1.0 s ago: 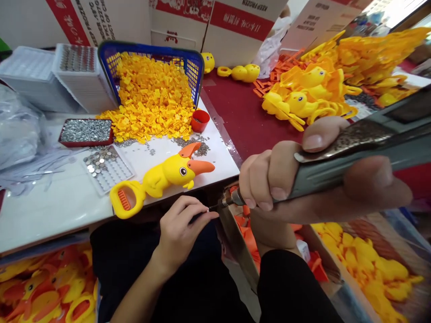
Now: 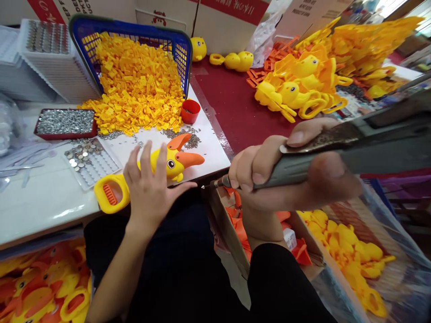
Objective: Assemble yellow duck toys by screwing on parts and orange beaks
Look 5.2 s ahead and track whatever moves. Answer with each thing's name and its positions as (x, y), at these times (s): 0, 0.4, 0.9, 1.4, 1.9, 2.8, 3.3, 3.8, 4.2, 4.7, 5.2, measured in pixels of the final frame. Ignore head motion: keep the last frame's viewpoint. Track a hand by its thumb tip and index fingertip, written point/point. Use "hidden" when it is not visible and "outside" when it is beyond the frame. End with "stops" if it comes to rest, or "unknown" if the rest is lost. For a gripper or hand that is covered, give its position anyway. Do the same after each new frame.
yellow duck toy with orange beak: (156, 163) (165, 177) (163, 177) (164, 178) (165, 177) (160, 164) stops
grey electric screwdriver: (337, 151) (301, 96) (283, 93) (283, 85) (286, 86) (316, 97) (326, 102) hidden (342, 123) (321, 130) (303, 139)
left hand: (197, 180)/(170, 145) (201, 173)/(183, 151) (197, 172)/(183, 151) (199, 170)/(186, 152) (200, 169)/(182, 149) (128, 143)/(132, 146) (133, 145)/(136, 144) (179, 191)/(180, 187) (182, 189)/(185, 188) (190, 189)/(191, 189) (192, 189)/(185, 187)
right hand: (332, 146)/(291, 146) (252, 98)/(246, 112) (247, 89)/(234, 113) (225, 107)/(223, 116) (243, 112)/(235, 108) (276, 107)/(259, 110) (291, 99)/(269, 110) unknown

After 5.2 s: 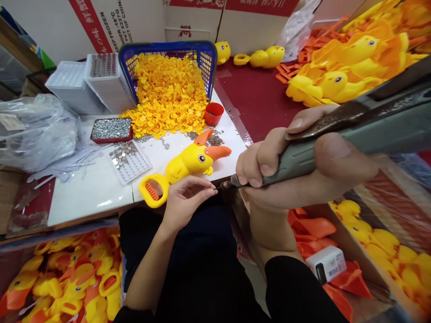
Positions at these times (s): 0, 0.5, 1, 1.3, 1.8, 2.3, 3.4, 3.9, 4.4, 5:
grey electric screwdriver: (343, 135) (340, 152) (341, 153) (346, 152) (343, 150) (350, 132) (288, 60) (269, 65) (254, 62) (258, 58)
left hand: (217, 189)/(209, 187) (216, 193)/(205, 191) (213, 191)/(205, 188) (215, 190)/(205, 189) (215, 189)/(206, 189) (213, 168)/(193, 137) (215, 170)/(202, 151) (217, 169)/(194, 143) (212, 169)/(188, 139) (214, 169)/(190, 141)
right hand: (308, 121)/(294, 130) (338, 122)/(312, 133) (355, 143)/(322, 137) (350, 143)/(316, 137) (352, 147)/(320, 144) (338, 105)/(316, 115) (214, 85)/(215, 104) (206, 93)/(213, 105) (202, 92)/(208, 100) (196, 93)/(211, 106)

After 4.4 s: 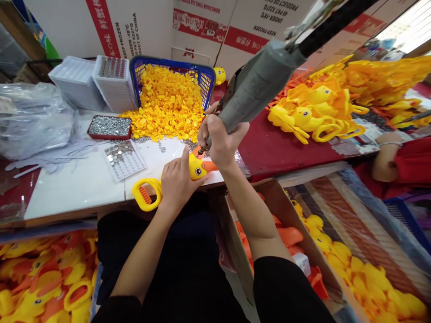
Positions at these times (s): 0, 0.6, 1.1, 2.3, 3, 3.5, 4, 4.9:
grey electric screwdriver: (248, 92) (251, 91) (285, 93) (325, 122) (335, 121) (335, 124) (327, 125) (317, 152)
left hand: (204, 174)/(186, 143) (206, 173)/(186, 146) (199, 181)/(195, 157) (168, 176)/(177, 165) (157, 149)/(157, 151) (152, 145)/(154, 147) (151, 145)/(153, 144) (188, 195)/(192, 186)
right hand: (208, 107)/(210, 113) (205, 107)/(212, 118) (255, 93)/(248, 102) (292, 119)/(282, 128) (296, 118)/(277, 131) (298, 117)/(279, 130) (289, 119)/(276, 128) (319, 123)/(286, 143)

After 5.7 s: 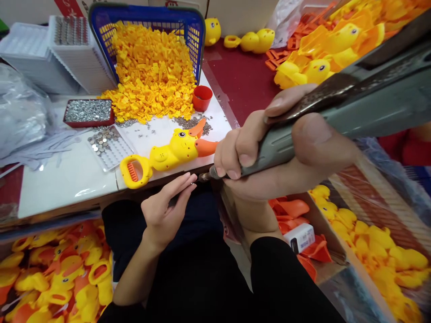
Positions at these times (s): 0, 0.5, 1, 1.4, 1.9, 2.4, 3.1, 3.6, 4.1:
grey electric screwdriver: hidden hidden (336, 57) (311, 31) (281, 44) (279, 45) (264, 57) (266, 55) (264, 51)
left hand: (191, 186)/(190, 173) (187, 185)/(186, 178) (188, 132)/(190, 130) (192, 131)/(198, 128) (193, 133)/(199, 135) (192, 134)/(199, 137) stops

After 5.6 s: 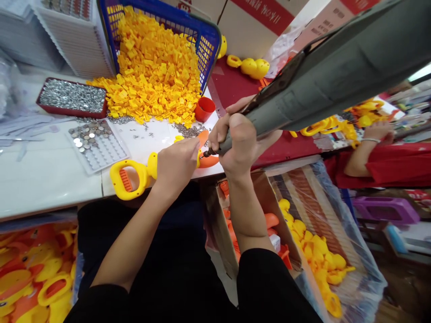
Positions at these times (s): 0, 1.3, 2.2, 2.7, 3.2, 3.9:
grey electric screwdriver: (313, 85) hidden (365, 87) (383, 93) (363, 99) (348, 105)
left hand: (193, 144)/(194, 151) (195, 146)/(197, 147) (201, 165)/(197, 142) (199, 166)/(197, 137) stops
right hand: (235, 105)/(223, 109) (290, 73)/(249, 90) (309, 76)/(257, 97) (260, 84)/(241, 97) (272, 92)/(239, 99) (261, 89)/(237, 101)

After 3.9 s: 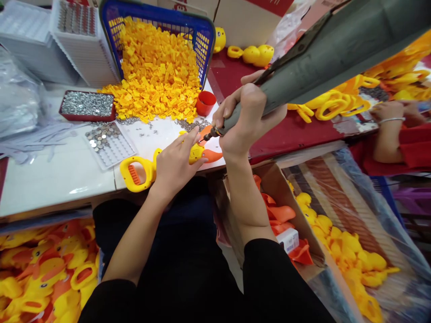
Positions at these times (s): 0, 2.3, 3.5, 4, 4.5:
yellow duck toy with orange beak: (174, 157) (136, 248) hidden (164, 211) (35, 272)
grey electric screwdriver: (310, 63) outside stops
left hand: (201, 157)/(198, 127) (98, 244)/(126, 214) unknown
right hand: (246, 69)/(229, 86) (146, 211)/(149, 211) unknown

